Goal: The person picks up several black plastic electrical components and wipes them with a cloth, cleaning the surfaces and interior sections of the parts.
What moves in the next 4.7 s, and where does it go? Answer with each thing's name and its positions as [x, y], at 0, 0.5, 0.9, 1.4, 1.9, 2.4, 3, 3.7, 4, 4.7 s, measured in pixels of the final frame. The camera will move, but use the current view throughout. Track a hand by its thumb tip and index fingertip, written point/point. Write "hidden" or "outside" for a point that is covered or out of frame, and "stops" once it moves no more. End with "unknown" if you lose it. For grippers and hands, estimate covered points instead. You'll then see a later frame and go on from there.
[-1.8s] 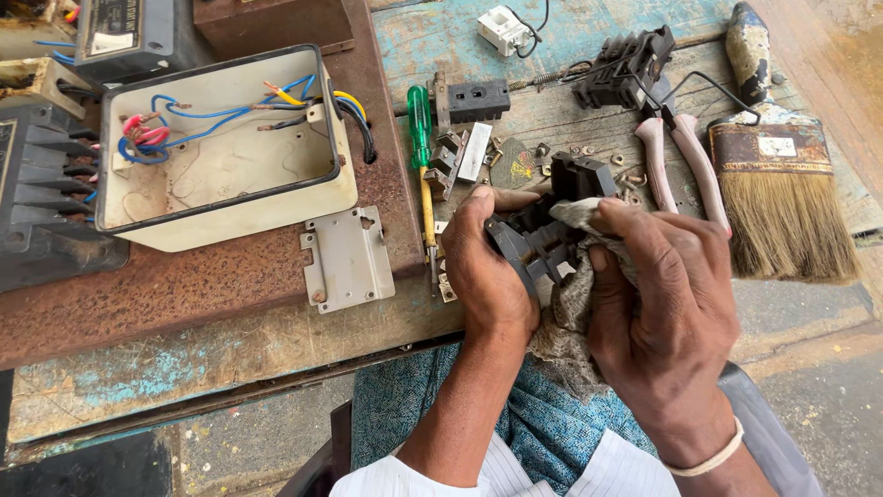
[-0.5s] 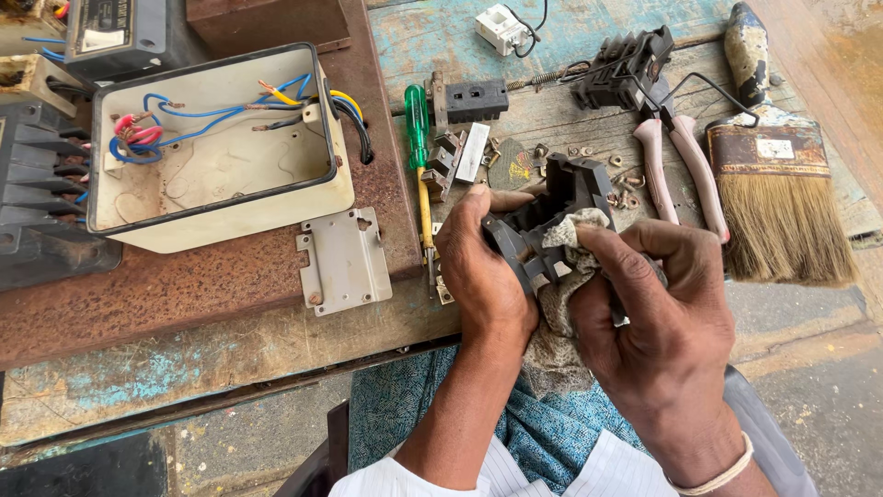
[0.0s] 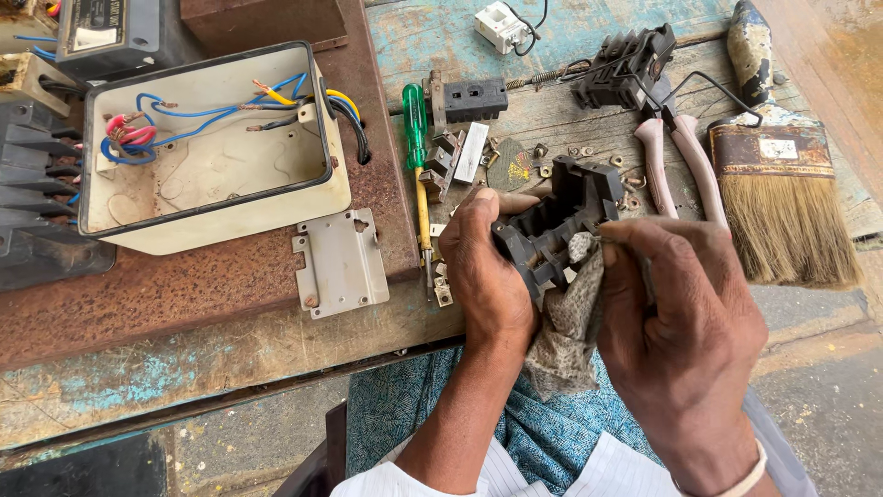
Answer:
black plastic contactor housing: [556, 225] [562, 223] [565, 226] [567, 234] [565, 219] [559, 217] [572, 213] [574, 218] [572, 215] [568, 213]
dirty grey cloth rag: [568, 324] [563, 322] [568, 313] [577, 340] [564, 323] [556, 327] [560, 324] [558, 337] [546, 329] [553, 333]
left hand: [481, 201]/[530, 209] [488, 211]/[533, 213] [491, 211]/[538, 211] [485, 212]/[536, 218] [489, 198]/[535, 206] [481, 195]/[528, 203] [501, 197]/[535, 212] [503, 197]/[539, 216] [504, 205]/[536, 215] [492, 195]/[530, 206]
right hand: [610, 250]/[618, 228] [597, 241]/[618, 235] [598, 242]/[618, 246] [623, 274]/[637, 272] [590, 294]/[614, 259] [591, 272]/[610, 270] [591, 264]/[603, 254] [609, 307]/[625, 297] [569, 272]/[587, 276] [587, 295]/[604, 295]

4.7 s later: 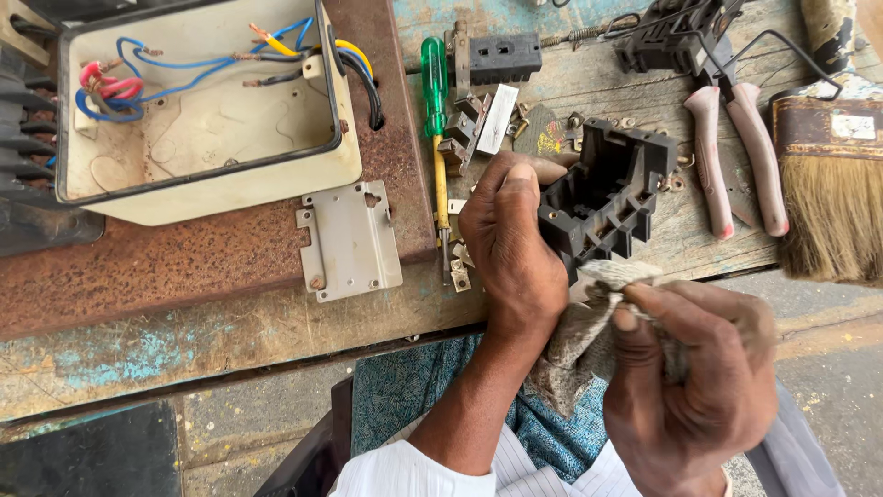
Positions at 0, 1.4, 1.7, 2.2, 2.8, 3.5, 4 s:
black plastic contactor housing: [607, 196] [586, 194] [590, 201] [596, 207] [607, 232] [592, 239] [601, 247]
dirty grey cloth rag: [582, 331] [622, 296] [608, 312] [699, 275] [681, 288] [619, 361] [596, 353]
left hand: [520, 173]/[561, 186] [505, 175]/[553, 189] [534, 180]/[552, 206] [509, 195]/[549, 206] [534, 212]/[577, 209] [546, 262]/[554, 152] [569, 267]/[585, 152]
right hand: [624, 291]/[643, 292] [637, 251]/[677, 231] [633, 252]/[658, 257] [821, 228]/[850, 226] [778, 212]/[787, 227] [638, 309]/[643, 286] [662, 344]/[626, 271]

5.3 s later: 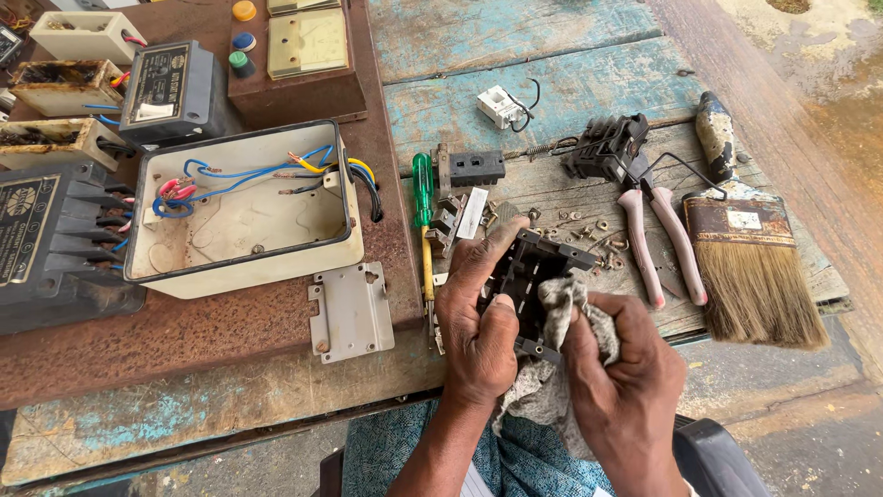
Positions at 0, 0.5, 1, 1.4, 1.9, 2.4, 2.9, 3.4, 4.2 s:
black plastic contactor housing: [535, 293] [541, 297] [528, 290] [530, 295] [527, 295] [526, 297] [565, 286] [581, 298] [568, 300]
dirty grey cloth rag: [555, 362] [574, 354] [553, 358] [593, 341] [592, 396] [573, 421] [567, 365] [573, 375] [576, 347]
left hand: [503, 303]/[520, 221] [511, 314]/[520, 223] [497, 298]/[505, 222] [485, 304]/[501, 222] [482, 303]/[498, 229] [485, 298]/[503, 234] [526, 317]/[552, 250] [557, 296]/[582, 254] [553, 303]/[556, 233]
right hand: [584, 309]/[592, 298] [600, 289]/[604, 280] [585, 316]/[585, 300] [634, 295]/[636, 270] [614, 372]/[609, 369] [611, 383]/[603, 385] [583, 368]/[560, 338] [606, 369]/[566, 325] [580, 342]/[585, 298]

